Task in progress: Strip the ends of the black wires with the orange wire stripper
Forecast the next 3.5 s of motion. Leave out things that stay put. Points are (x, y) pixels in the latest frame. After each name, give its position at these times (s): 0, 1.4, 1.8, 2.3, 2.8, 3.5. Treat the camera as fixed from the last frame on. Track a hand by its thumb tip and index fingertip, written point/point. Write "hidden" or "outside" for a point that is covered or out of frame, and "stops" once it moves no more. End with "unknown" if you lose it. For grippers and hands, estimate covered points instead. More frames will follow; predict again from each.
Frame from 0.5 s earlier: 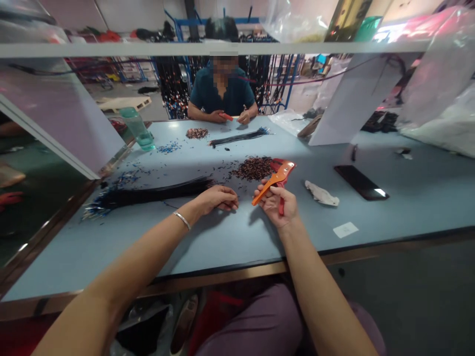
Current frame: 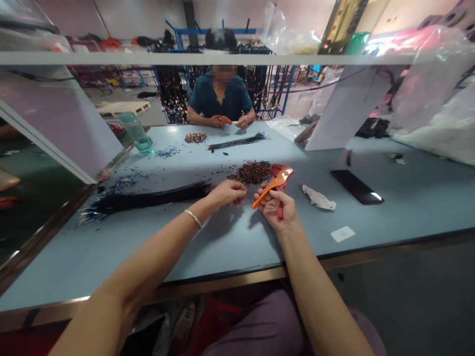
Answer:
orange wire stripper: (275, 184) (238, 206) stops
left hand: (250, 197)/(247, 198) (215, 197)/(215, 199) stops
right hand: (269, 193)/(266, 186) (241, 222)/(232, 219) (240, 227)/(231, 221) (239, 228)/(231, 223) (238, 227)/(234, 227) (236, 226)/(235, 227)

